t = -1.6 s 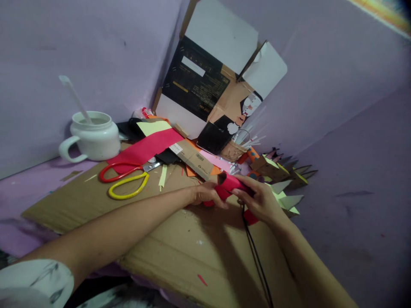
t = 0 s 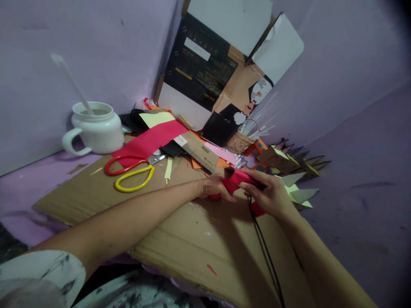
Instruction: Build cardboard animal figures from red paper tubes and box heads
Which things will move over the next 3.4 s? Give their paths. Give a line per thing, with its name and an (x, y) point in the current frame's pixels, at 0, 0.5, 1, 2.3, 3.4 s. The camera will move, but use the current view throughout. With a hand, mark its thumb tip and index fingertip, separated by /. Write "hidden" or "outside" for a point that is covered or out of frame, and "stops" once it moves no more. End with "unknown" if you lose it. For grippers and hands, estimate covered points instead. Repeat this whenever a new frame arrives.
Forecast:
red tube animal figure with box head: (250, 182) (250, 182) (252, 180) (240, 187) (240, 188)
left hand: (237, 202)/(233, 193) (237, 202)/(234, 193) (230, 194)/(231, 183) (216, 191)/(213, 178) (214, 191)/(211, 181)
right hand: (240, 182)/(236, 170) (240, 182)/(237, 170) (235, 183)/(237, 160) (250, 212)/(252, 204) (249, 214)/(249, 206)

